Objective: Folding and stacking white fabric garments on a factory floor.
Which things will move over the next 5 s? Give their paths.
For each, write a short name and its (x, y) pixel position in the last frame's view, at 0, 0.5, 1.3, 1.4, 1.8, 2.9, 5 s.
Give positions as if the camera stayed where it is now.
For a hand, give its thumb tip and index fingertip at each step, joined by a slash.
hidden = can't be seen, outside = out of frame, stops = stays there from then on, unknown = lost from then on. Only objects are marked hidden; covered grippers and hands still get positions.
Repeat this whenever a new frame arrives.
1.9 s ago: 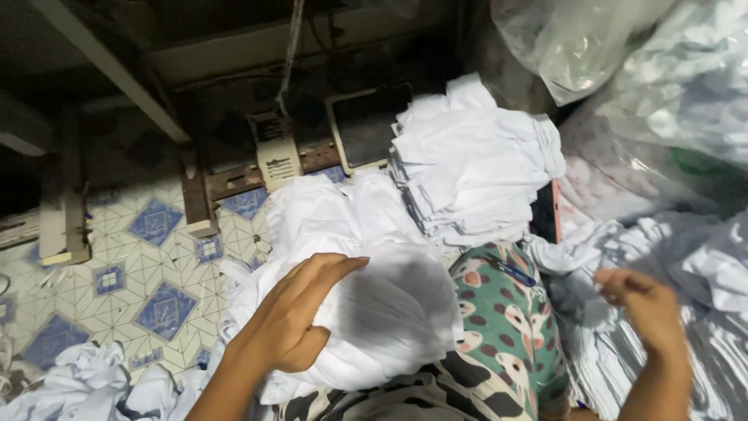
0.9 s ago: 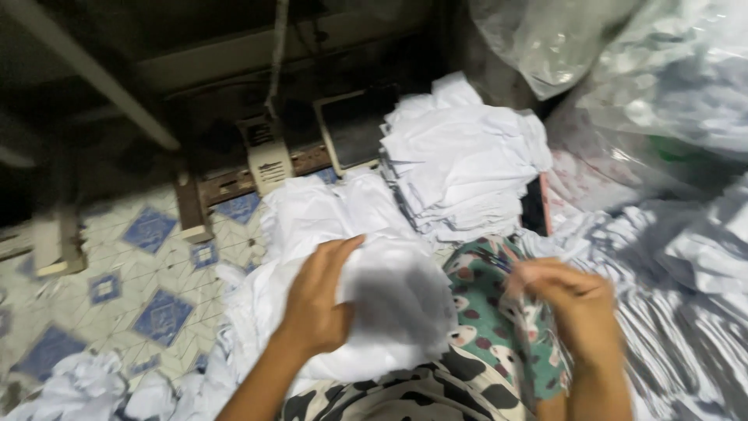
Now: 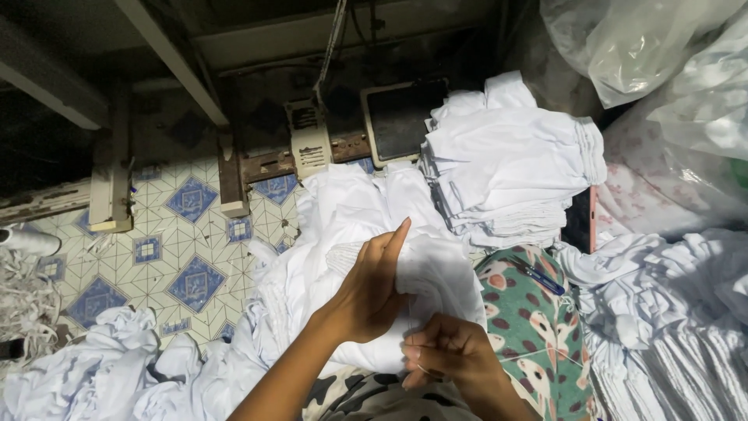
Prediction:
sewing needle with white thread: (409, 337) (411, 325) (414, 320) (414, 319) (410, 320) (419, 314) hidden
left hand: (407, 294)/(405, 219) (407, 297)/(408, 225) (419, 308)/(409, 243) (428, 315)/(412, 243) (430, 323)/(421, 247) (408, 319)/(419, 254) (405, 310)/(417, 244)
right hand: (410, 350)/(413, 348) (408, 346)/(412, 345) (412, 340)/(416, 333) (410, 338)/(417, 332) (415, 328)/(419, 324) (435, 337)/(449, 331) (470, 355)/(457, 358)

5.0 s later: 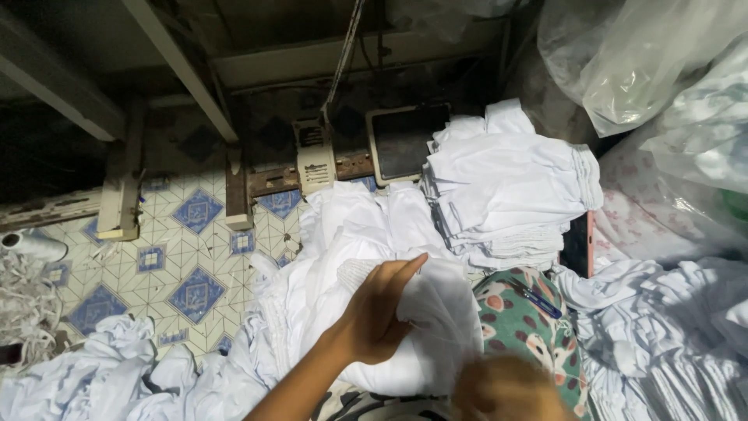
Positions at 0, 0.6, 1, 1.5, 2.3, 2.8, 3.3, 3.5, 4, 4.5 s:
sewing needle with white thread: hidden (418, 305) (414, 305) (416, 301) (428, 273) (427, 271) (436, 281) (431, 285) (550, 253) (425, 281)
left hand: (407, 325)/(420, 260) (411, 301)/(426, 242) (406, 308)/(425, 244) (409, 312)/(425, 265) (412, 305)/(415, 283) (405, 309)/(412, 291) (407, 321)/(428, 293) (405, 316)/(424, 292) (395, 319)/(410, 295) (407, 305)/(416, 289)
right hand: (470, 370)/(458, 372) (432, 313)/(427, 311) (427, 312)/(424, 309) (429, 312)/(422, 305) (433, 314)/(424, 299) (426, 316)/(424, 304) (442, 291)/(441, 287) (436, 302)/(438, 301) (550, 252)/(550, 253) (430, 297)/(431, 292)

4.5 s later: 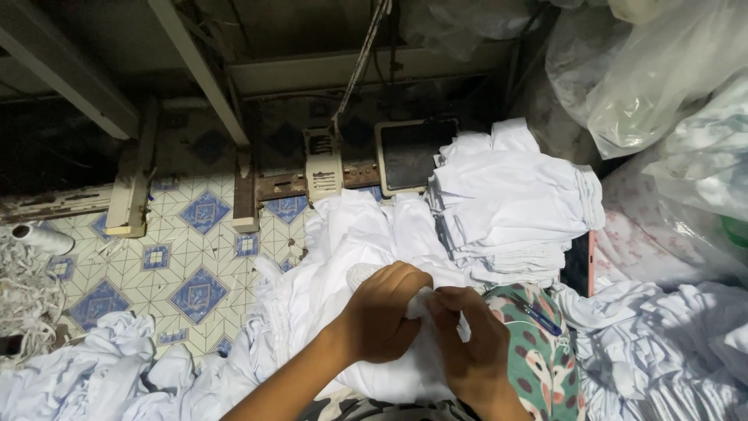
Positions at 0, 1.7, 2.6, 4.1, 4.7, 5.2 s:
sewing needle with white thread: (434, 291) hidden (471, 293) (472, 294) (450, 280) (443, 288)
left hand: (415, 313)/(424, 298) (413, 305)/(421, 305) (438, 336)/(450, 308) (442, 309)/(447, 301) (428, 315)/(441, 293) (419, 316)/(438, 300)
right hand: (438, 307)/(439, 302) outside/(657, 352) (487, 296)/(480, 313) (487, 308)/(477, 309) (458, 285)/(454, 300) (439, 292)/(437, 308)

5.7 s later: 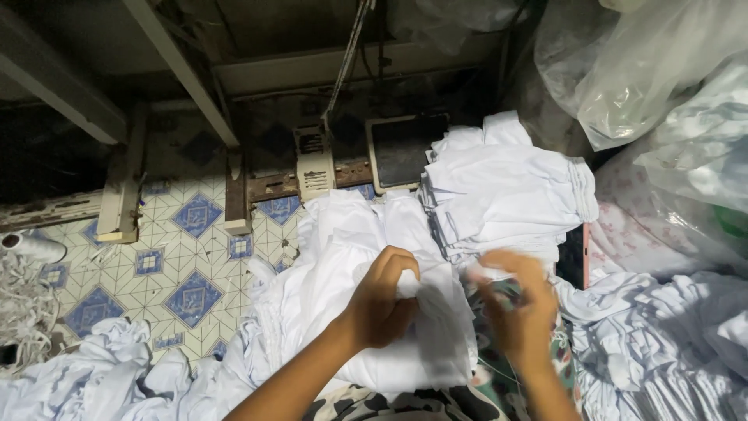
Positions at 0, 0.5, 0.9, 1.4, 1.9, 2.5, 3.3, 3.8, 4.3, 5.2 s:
sewing needle with white thread: (472, 269) (496, 296) (512, 313) (526, 329) (523, 330) (519, 332) hidden hidden hidden hidden
left hand: (405, 300)/(416, 278) (412, 289)/(422, 280) (403, 295)/(417, 281) (404, 302)/(421, 288) (407, 305)/(423, 288) (406, 307)/(422, 291) (420, 316)/(428, 298) (402, 311)/(410, 294) (404, 342)/(407, 325) (427, 310)/(410, 312)
right hand: (470, 279)/(482, 261) (604, 325)/(619, 330) (675, 373)/(682, 364) (525, 334)/(527, 329) (661, 414)/outside (519, 335)/(518, 339) (437, 319)/(441, 304) (633, 387)/(633, 368) unknown

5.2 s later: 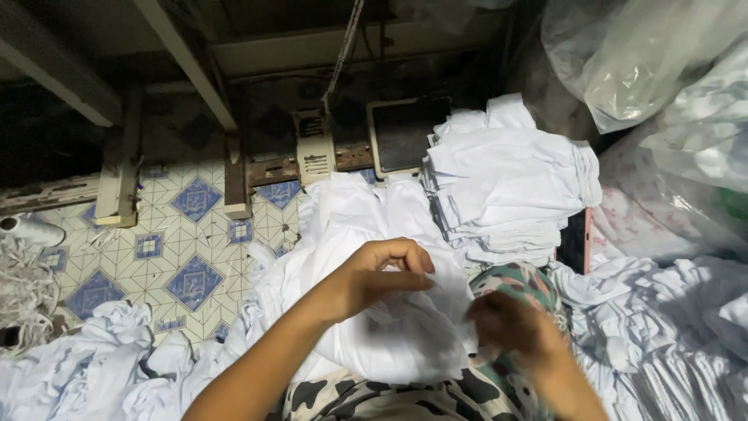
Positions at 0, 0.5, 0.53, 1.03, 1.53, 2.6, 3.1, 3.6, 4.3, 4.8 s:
bundle of white garments: (380, 283) (380, 283) (380, 283) (380, 283) (380, 283) (380, 283) (380, 283) (397, 286) (436, 241) (450, 293)
left hand: (430, 286)/(412, 288) (436, 303)/(415, 297) (436, 304)/(416, 298) (433, 267)/(418, 274) (488, 290)/(484, 305) (533, 341)/(516, 355) (501, 376)/(508, 304) (421, 310)/(419, 264) (390, 291)/(385, 283) (427, 346)/(384, 336)
right hand: (487, 309)/(467, 322) (421, 316)/(419, 333) (421, 316)/(418, 333) (432, 320)/(442, 319) (489, 318)/(500, 326) (604, 394)/(573, 365) unknown

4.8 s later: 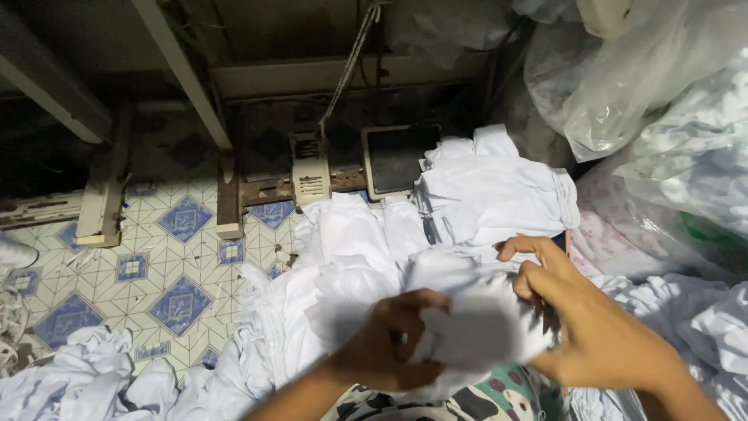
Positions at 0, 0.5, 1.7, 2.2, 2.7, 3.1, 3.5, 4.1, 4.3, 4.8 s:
bundle of white garments: (467, 313) (512, 276) (517, 196) stops
bundle of white garments: (356, 257) (356, 257) (410, 279) (406, 284) (410, 282) (438, 238) (480, 215) (516, 235) (425, 293) (393, 318)
blue thread snips: hidden hidden (563, 307) (546, 353) (572, 371) (572, 371) (572, 371) (572, 371) hidden hidden
left hand: (440, 366)/(398, 358) (421, 323)/(413, 307) (375, 341)/(355, 355) (389, 338)/(396, 341) (395, 294)/(389, 300) (370, 267)/(367, 243) (398, 230)/(467, 100) (414, 262)/(418, 192) (373, 418)/(387, 368) (344, 401)/(349, 398)
right hand: (516, 356)/(528, 317) (617, 266)/(647, 241) (550, 313)/(558, 314) (540, 344)/(556, 354) (416, 353)/(458, 275) (454, 261)/(469, 221) (470, 209)/(454, 143) (544, 260)/(514, 158) (474, 403)/(428, 331) (452, 411)/(419, 344)

